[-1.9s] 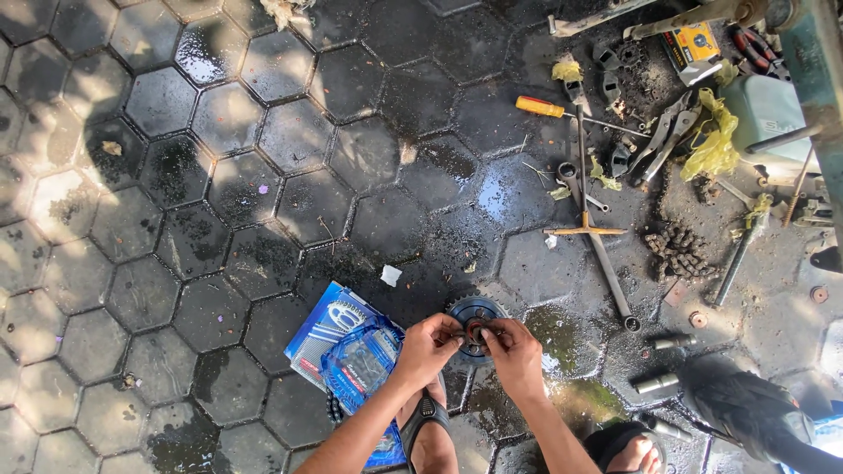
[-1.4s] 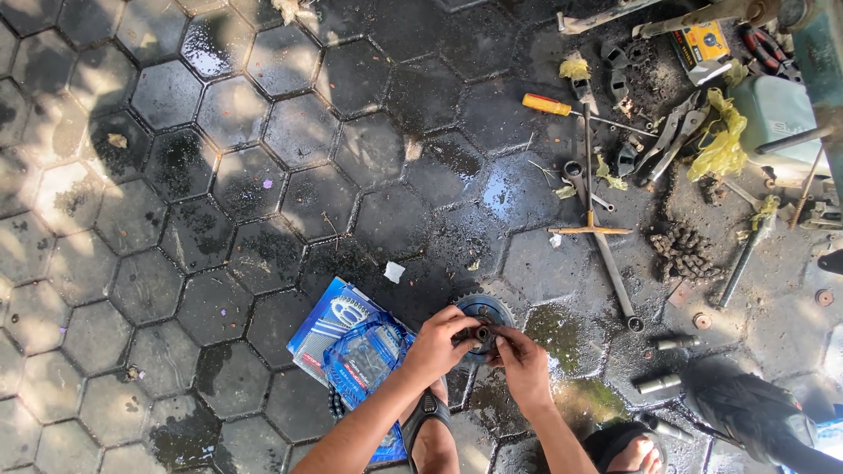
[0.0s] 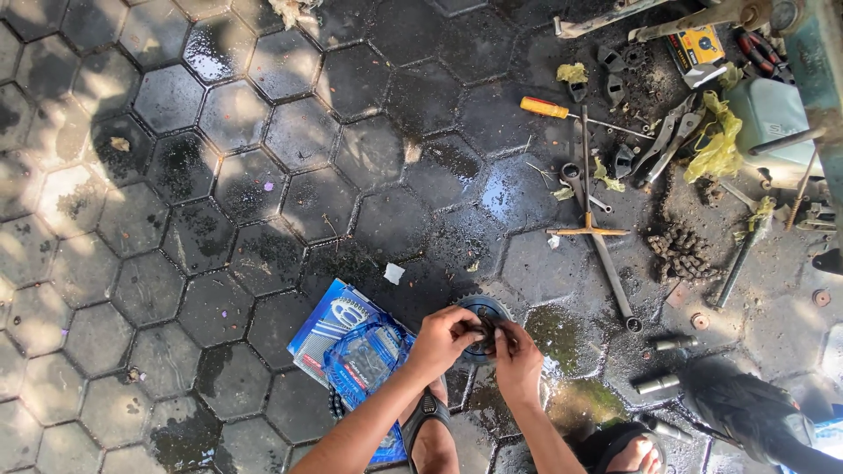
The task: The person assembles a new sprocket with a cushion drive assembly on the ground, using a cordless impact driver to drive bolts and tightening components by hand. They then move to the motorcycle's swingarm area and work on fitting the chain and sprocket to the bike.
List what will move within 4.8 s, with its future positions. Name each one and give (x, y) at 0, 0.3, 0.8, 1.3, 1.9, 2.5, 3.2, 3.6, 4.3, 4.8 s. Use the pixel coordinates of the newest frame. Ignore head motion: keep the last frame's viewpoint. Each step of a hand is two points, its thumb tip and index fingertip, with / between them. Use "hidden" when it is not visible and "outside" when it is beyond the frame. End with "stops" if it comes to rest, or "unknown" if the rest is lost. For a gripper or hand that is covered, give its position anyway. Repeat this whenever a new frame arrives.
black toothed sprocket with hub: (481, 327) (481, 326) (485, 326) (507, 330) (712, 355) (815, 347) outside outside outside outside
left hand: (478, 335)/(475, 324) (484, 338)/(481, 325) (483, 339)/(483, 327) (495, 328)/(490, 321) (681, 355)/(662, 342) (796, 343)/(774, 333) (797, 321)/(784, 310) (637, 259)/(632, 257) (654, 281)/(651, 280) (735, 276)/(733, 277)
right hand: (498, 331)/(497, 325) (499, 344)/(499, 336) (506, 336)/(509, 336) (516, 347)/(540, 328) (716, 358)/(739, 328) (807, 359)/outside outside outside outside outside

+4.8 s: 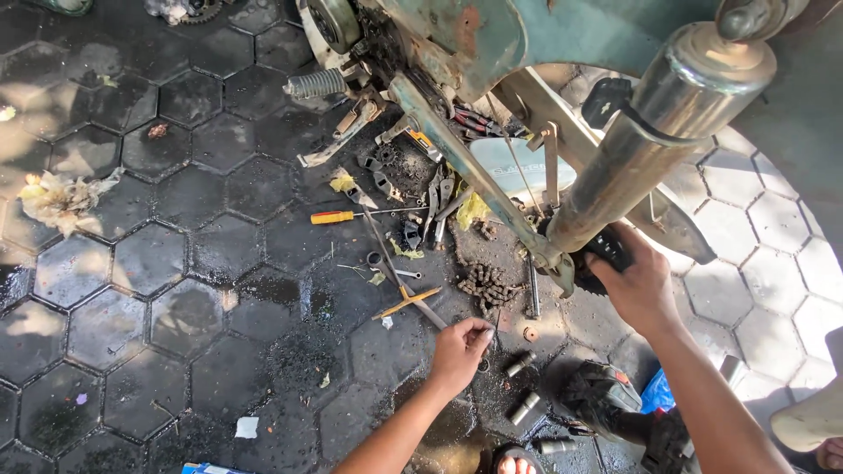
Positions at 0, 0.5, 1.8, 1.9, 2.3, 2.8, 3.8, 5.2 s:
black toothed sprocket with hub: (595, 253) (579, 239) (576, 243) (570, 243) (570, 249) (569, 242) (566, 240) (573, 259)
silver locking pliers: (436, 208) (436, 208) (436, 208) (436, 208) (436, 208) (436, 208) (410, 212) (367, 254)
crumpled yellow plastic bag: (472, 207) (472, 207) (472, 207) (472, 207) (472, 207) (472, 207) (472, 207) (429, 224)
left hand: (489, 333)/(492, 333) (508, 295)/(511, 285) (543, 265)/(540, 259) (543, 264)/(540, 259) (522, 311)/(520, 308) (411, 289)/(410, 284) (399, 233)/(400, 245) (421, 259)/(423, 257)
right hand: (592, 259)/(601, 223) (577, 255)/(589, 216) (566, 262)/(584, 216) (565, 265)/(582, 219) (564, 268)/(587, 216) (569, 264)/(588, 217) (571, 263)/(588, 234) (587, 283)/(604, 276)

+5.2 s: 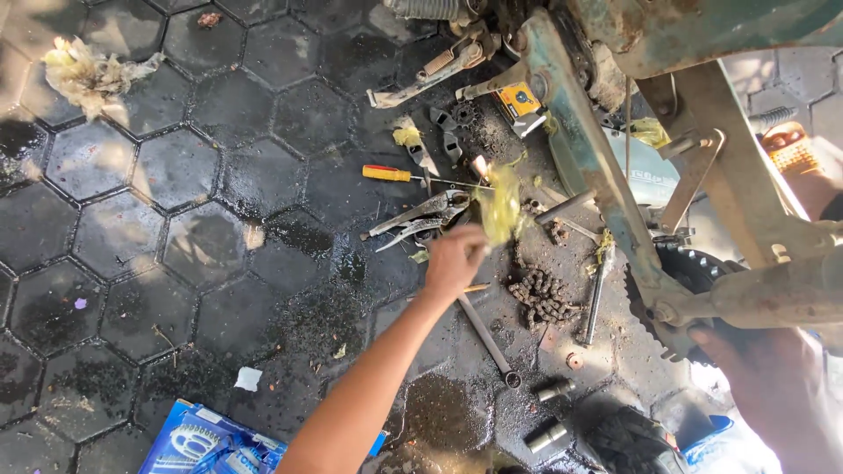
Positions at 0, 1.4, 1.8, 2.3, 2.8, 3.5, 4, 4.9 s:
black toothed sprocket with hub: (685, 300) (717, 311) (694, 313) (689, 308) (681, 298) (686, 300) (681, 298) (689, 316)
silver locking pliers: (421, 217) (421, 217) (421, 217) (421, 217) (421, 217) (421, 217) (435, 220) (386, 241)
crumpled yellow plastic bag: (501, 204) (363, 343) (358, 321) stops
left hand: (488, 246)/(490, 243) (393, 381)/(394, 382) (441, 361)/(450, 332) (569, 352)/(578, 340) (585, 353)/(597, 338) (511, 279)/(506, 264) (428, 234)/(421, 204) (444, 280)/(444, 258)
right hand: (700, 337)/(719, 331) (734, 348)/(758, 365) (699, 349)/(715, 328) (695, 340)/(718, 314) (698, 335)/(727, 306) (700, 336)/(726, 310) (696, 334)/(726, 309) (703, 355)/(730, 330)

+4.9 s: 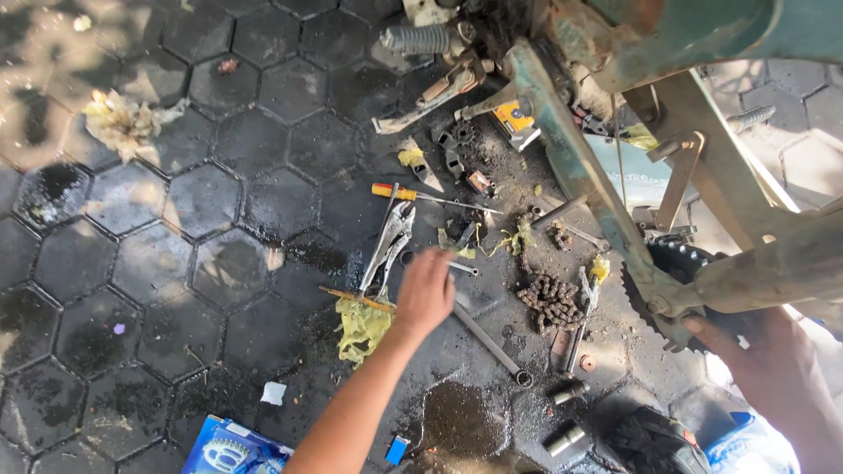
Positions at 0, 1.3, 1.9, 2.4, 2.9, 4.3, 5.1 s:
black toothed sprocket with hub: (680, 292) (659, 276) stops
pale green plastic jug: (616, 172) (616, 172) (616, 172) (608, 167) (551, 190) (584, 137) (584, 137)
old rusty drive chain: (548, 300) (548, 300) (548, 300) (548, 300) (548, 300) (548, 300) (525, 284)
left hand: (445, 274)/(443, 253) (461, 319)/(465, 300) (461, 320)/(462, 299) (458, 315)/(460, 297) (459, 314)/(460, 293) (459, 322)/(458, 299) (455, 315)/(455, 299)
right hand: (695, 328)/(718, 303) outside (578, 248)/(577, 239) (620, 203)/(607, 195) (584, 202)/(584, 206) (598, 249)/(594, 225) (528, 303)/(551, 265)

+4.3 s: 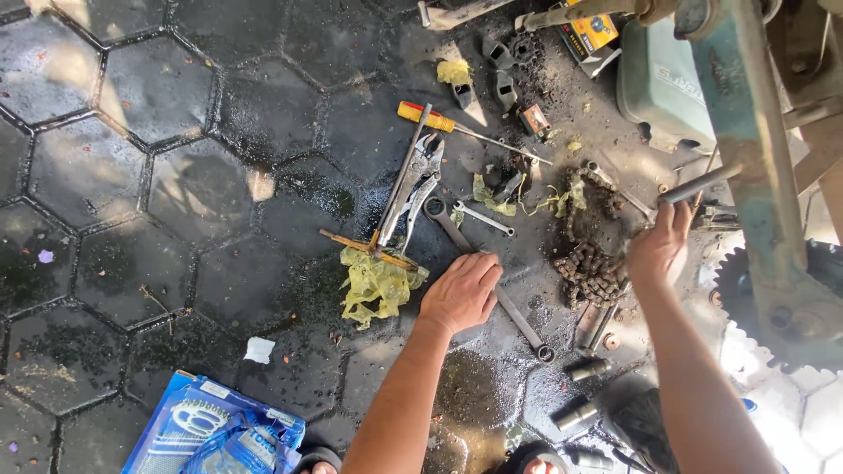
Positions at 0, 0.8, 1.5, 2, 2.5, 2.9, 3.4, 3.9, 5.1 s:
black toothed sprocket with hub: (788, 305) (788, 305) (788, 305) (788, 305) (788, 305) (788, 305) (788, 305) (839, 303) outside
old rusty drive chain: (590, 270) (581, 261) (618, 222) (604, 203) stops
small metal axle nut: hidden hidden (601, 280) (612, 268) (597, 341) (658, 319) (717, 285) (712, 279) (737, 287)
left hand: (494, 293)/(496, 267) (491, 286)/(495, 268) (494, 282)/(497, 263) (493, 280)/(496, 260) (564, 285)/(559, 277) (661, 312)/(660, 294) (713, 294)/(712, 272) (714, 289)/(723, 269) (745, 300)/(746, 288)
right hand: (661, 227)/(664, 198) (573, 280)/(612, 242) (645, 237)/(645, 224) (603, 283)/(611, 270) (599, 361)/(604, 340) (669, 341)/(669, 332) (754, 342)/(770, 333) (797, 295)/(814, 258) (767, 308)/outside

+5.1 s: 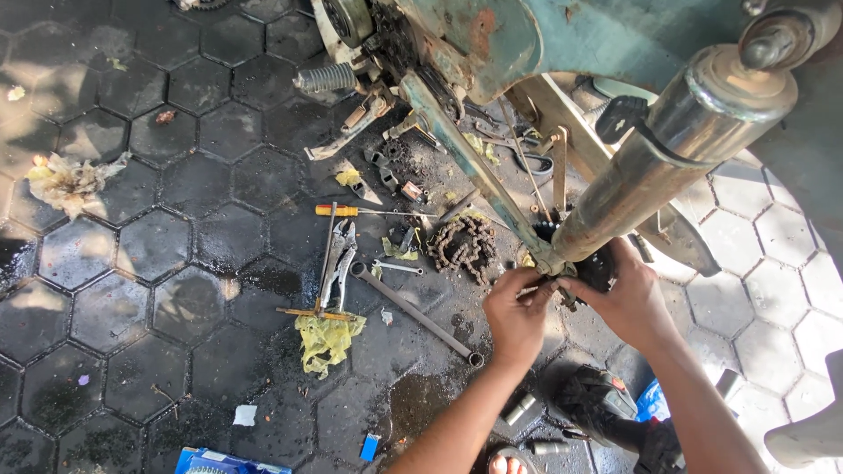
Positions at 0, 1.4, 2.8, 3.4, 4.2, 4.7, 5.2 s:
left hand: (553, 285)/(549, 276) (479, 297)/(480, 297) (542, 293)/(534, 278) (545, 294)/(541, 279) (547, 294)/(535, 278) (552, 297)/(534, 278) (544, 304)/(536, 287)

